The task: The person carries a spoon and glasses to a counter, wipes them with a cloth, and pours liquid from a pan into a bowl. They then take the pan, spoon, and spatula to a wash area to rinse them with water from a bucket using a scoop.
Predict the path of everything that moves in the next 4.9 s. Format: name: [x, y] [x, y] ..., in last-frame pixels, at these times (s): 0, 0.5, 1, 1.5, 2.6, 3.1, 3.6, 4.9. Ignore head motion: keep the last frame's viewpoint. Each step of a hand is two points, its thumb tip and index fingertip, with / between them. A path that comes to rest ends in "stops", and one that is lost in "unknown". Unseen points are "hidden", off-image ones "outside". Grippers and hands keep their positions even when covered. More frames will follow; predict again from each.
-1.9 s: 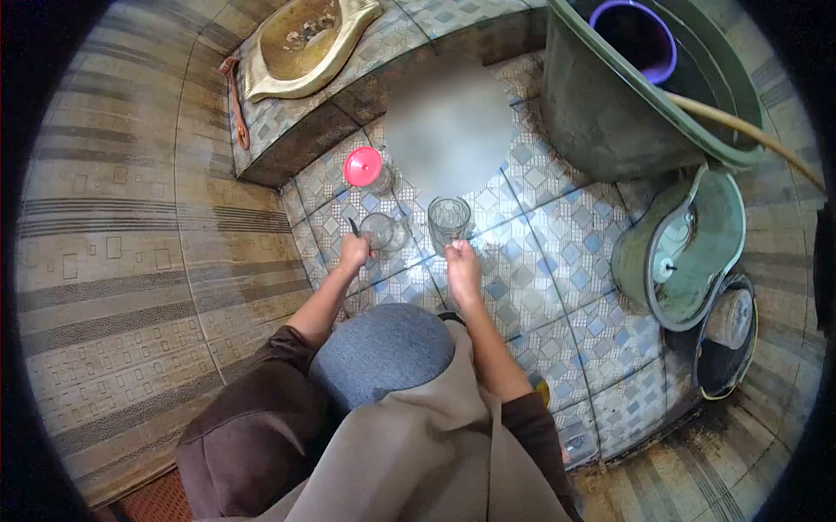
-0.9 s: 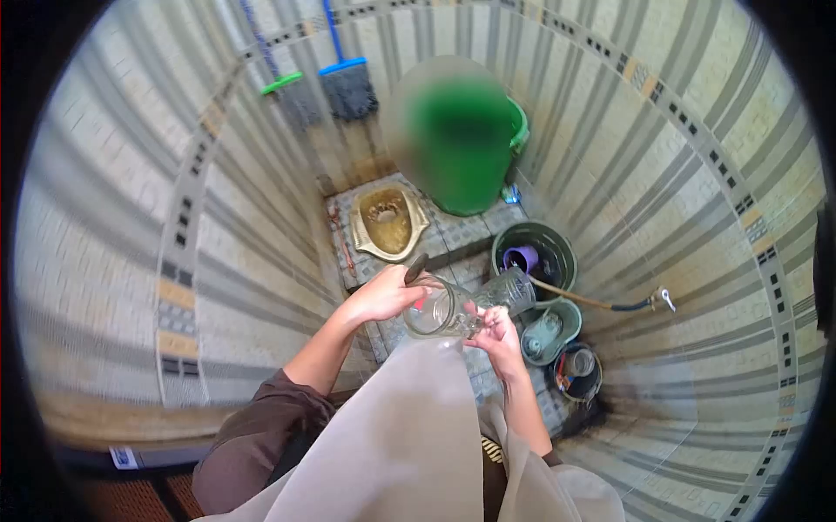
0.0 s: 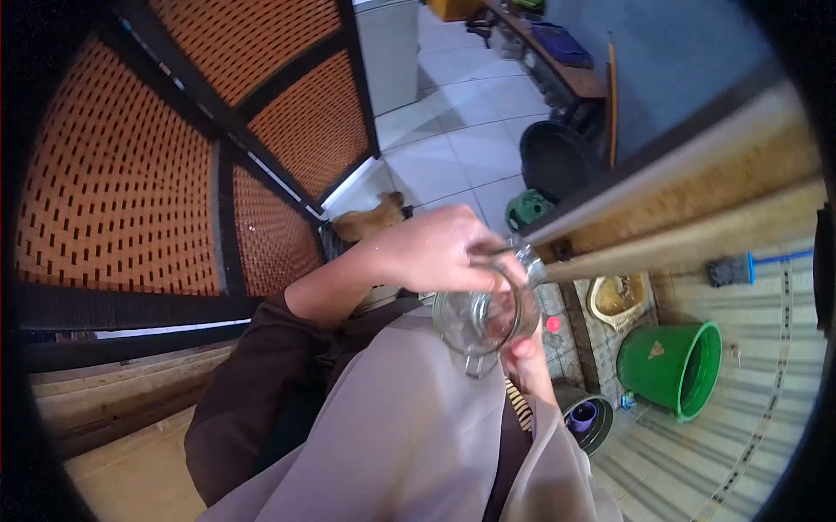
smooth clear glass mug: [475, 313] [433, 122] [499, 103] [552, 111] outside outside outside outside
tall patterned glass mug: [525, 268] [486, 137] [524, 176] [564, 165] outside outside outside outside
metal spoon: [481, 261] [380, 169] [473, 109] hidden outside outside outside outside
left hand: [495, 286]/[492, 276] [407, 145]/[422, 165] [493, 102]/[486, 116] [560, 106]/[551, 110] outside outside outside outside
right hand: [531, 348]/[503, 271] [446, 154]/[463, 134] [525, 171]/[520, 181] [574, 154]/[570, 165] outside outside outside outside

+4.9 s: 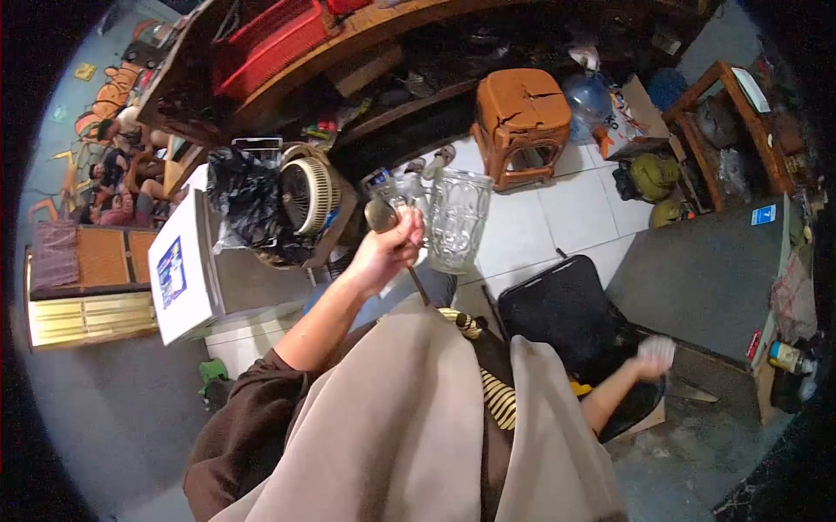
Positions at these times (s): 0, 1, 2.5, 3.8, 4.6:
smooth clear glass mug: [402, 202] [455, 16] [491, 9] [506, 23] [519, 37]
tall patterned glass mug: [457, 219] [486, 28] [527, 5] [539, 29] [550, 42]
metal spoon: [395, 240] [460, 36] [507, 27] [506, 43] [527, 65]
red and white striped cloth: [656, 352] [494, 21] [552, 16] [559, 37] hidden
left hand: [411, 213]/[415, 226] [474, 22]/[478, 36] [516, 12]/[524, 27] [541, 47]/[522, 46] [536, 71]/[534, 63]
right hand: [646, 372]/[651, 360] [493, 16]/outside [539, 4]/outside [558, 9]/[550, 15] [560, 70]/[540, 70]

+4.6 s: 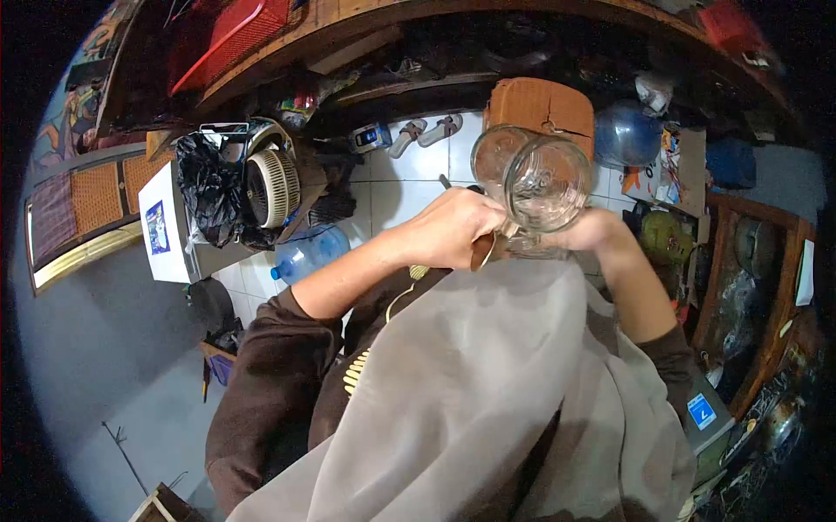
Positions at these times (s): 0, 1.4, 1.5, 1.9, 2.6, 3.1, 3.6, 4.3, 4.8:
smooth clear glass mug: [500, 157] [525, 134] [513, 124] [471, 69] [496, 84] [538, 96] [535, 76] [530, 51] [489, 44]
tall patterned glass mug: [547, 187] [553, 189] [547, 170] [538, 137] [550, 123] [553, 196] [517, 117] [545, 197] [544, 192]
metal spoon: [473, 232] [480, 213] [477, 195] [444, 117] [461, 122] [468, 128] [469, 100] [496, 95] [466, 110]
red and white striped cloth: hidden hidden hidden [666, 162] [559, 138] [621, 154] [485, 197] [618, 149] [563, 123]
left hand: [483, 244]/[484, 234] [490, 210]/[492, 198] [497, 207]/[491, 194] [517, 136]/[483, 128] [513, 127]/[530, 126] [515, 142]/[519, 151] [533, 101]/[558, 111] [540, 96]/[544, 104] [521, 100]/[513, 123]
right hand: [532, 237]/[506, 220] [511, 205]/[509, 181] [515, 208]/[506, 184] [657, 142]/[650, 122] [564, 142]/[616, 89] [659, 162]/[633, 106] [510, 200]/[581, 141] [611, 203]/[614, 172] [567, 169]/[545, 151]

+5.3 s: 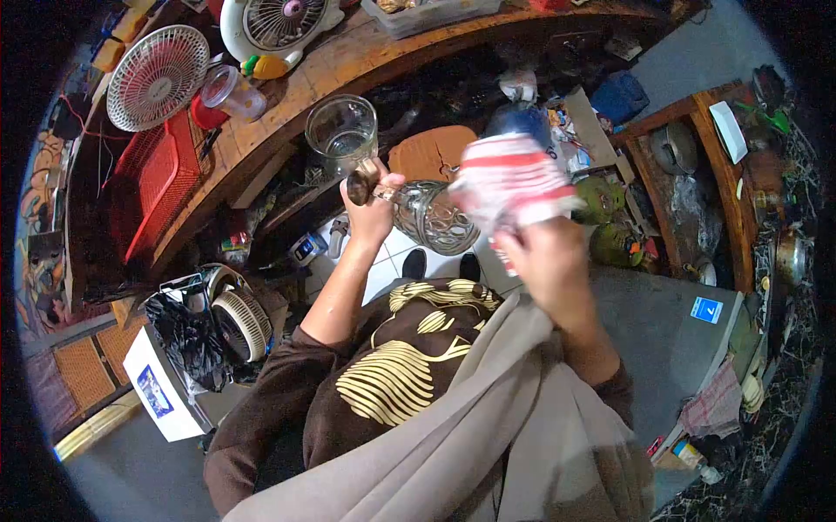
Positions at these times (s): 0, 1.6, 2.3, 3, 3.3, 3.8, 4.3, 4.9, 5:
smooth clear glass mug: [344, 134] [642, 149] [644, 33] [665, 20] [656, 9] [649, 7] [628, 3] [634, 1] [640, 5]
tall patterned glass mug: [438, 217] [664, 173] [674, 60] [691, 71] [685, 24] outside hidden hidden hidden
metal spoon: [359, 192] [632, 160] [650, 56] [677, 47] [656, 16] [647, 14] [627, 10] stops
red and white striped cloth: [513, 185] [719, 198] [680, 87] [687, 94] [687, 46] outside outside outside [657, 9]
left hand: [401, 170]/[387, 186] [653, 165]/[648, 169] [661, 56]/[658, 62] [689, 60]/[681, 48] [664, 18]/[662, 29] [656, 15]/[655, 26] [636, 11]/[636, 20] [635, 2]/[638, 17] outside/[639, 15]
right hand: [505, 235]/[502, 216] [716, 208]/[724, 185] [694, 78]/[679, 71] [692, 82]/[685, 75] [693, 34]/[691, 32] outside outside outside [661, 5]/[659, 4]

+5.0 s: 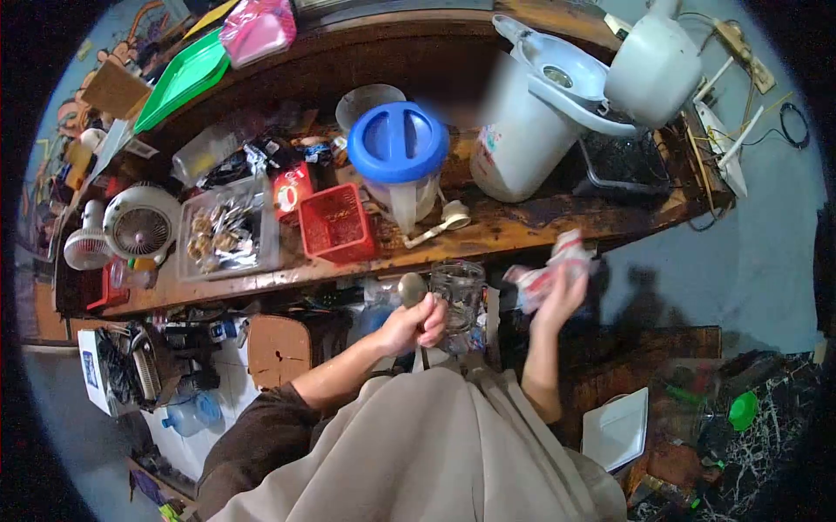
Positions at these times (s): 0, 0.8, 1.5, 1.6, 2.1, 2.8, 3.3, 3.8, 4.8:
smooth clear glass mug: [457, 298] [321, 442] [211, 476] [210, 476] [208, 482] [201, 473] [220, 474] [214, 475] [202, 473]
metal spoon: [417, 311] [286, 452] [198, 460] [196, 460] [186, 465] [179, 462] [179, 457] [189, 450] [182, 457]
red and white striped cloth: [551, 271] [357, 445] [202, 458] [203, 458] [210, 467] [202, 459] [226, 471] [222, 481] [204, 488]
left hand: [425, 291]/[427, 326] [280, 436]/[293, 463] [198, 447]/[194, 461] [197, 447]/[193, 461] [188, 461]/[192, 473] [175, 464]/[184, 470] [186, 464]/[194, 467] [193, 446]/[201, 452] [198, 468]/[188, 465]
right hand: [565, 263]/[566, 259] [345, 463]/[338, 436] [200, 457]/[214, 469] [202, 459]/[214, 470] [211, 469]/[219, 475] [205, 486]/[204, 451] [220, 488]/[221, 453] [203, 489]/[218, 463] [208, 492]/[200, 483]

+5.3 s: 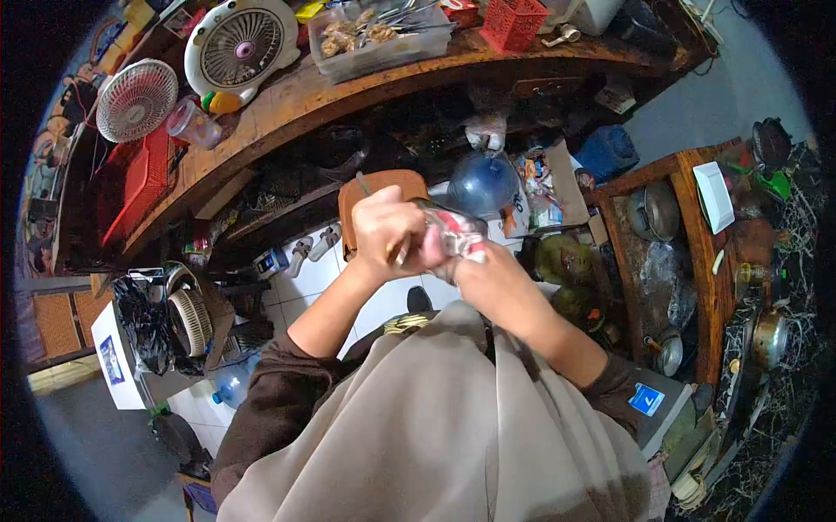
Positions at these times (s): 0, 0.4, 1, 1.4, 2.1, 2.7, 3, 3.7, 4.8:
smooth clear glass mug: [451, 239] [458, 245] [438, 213] [441, 191] [452, 199] [602, 140] [678, 151] [670, 85] hidden
metal spoon: [393, 238] [403, 227] [370, 224] [367, 210] [373, 234] [531, 120] [647, 119] [623, 61] [617, 36]
red and white striped cloth: [460, 244] [465, 251] [499, 207] [405, 240] [450, 284] [651, 157] [678, 160] [665, 112] hidden
left hand: [431, 226]/[413, 235] [441, 242]/[426, 239] [394, 189]/[409, 197] [379, 192]/[407, 191] [399, 191]/[397, 212] [549, 102]/[559, 113] [662, 118]/[659, 133] [639, 79]/[625, 60] [620, 39]/[619, 44]
right hand: [450, 266]/[443, 253] [441, 249]/[435, 224] [427, 252]/[467, 196] [423, 263]/[418, 247] [474, 235]/[450, 227] [643, 169]/[634, 151] [701, 153]/[677, 133] [676, 98]/[671, 87] outside

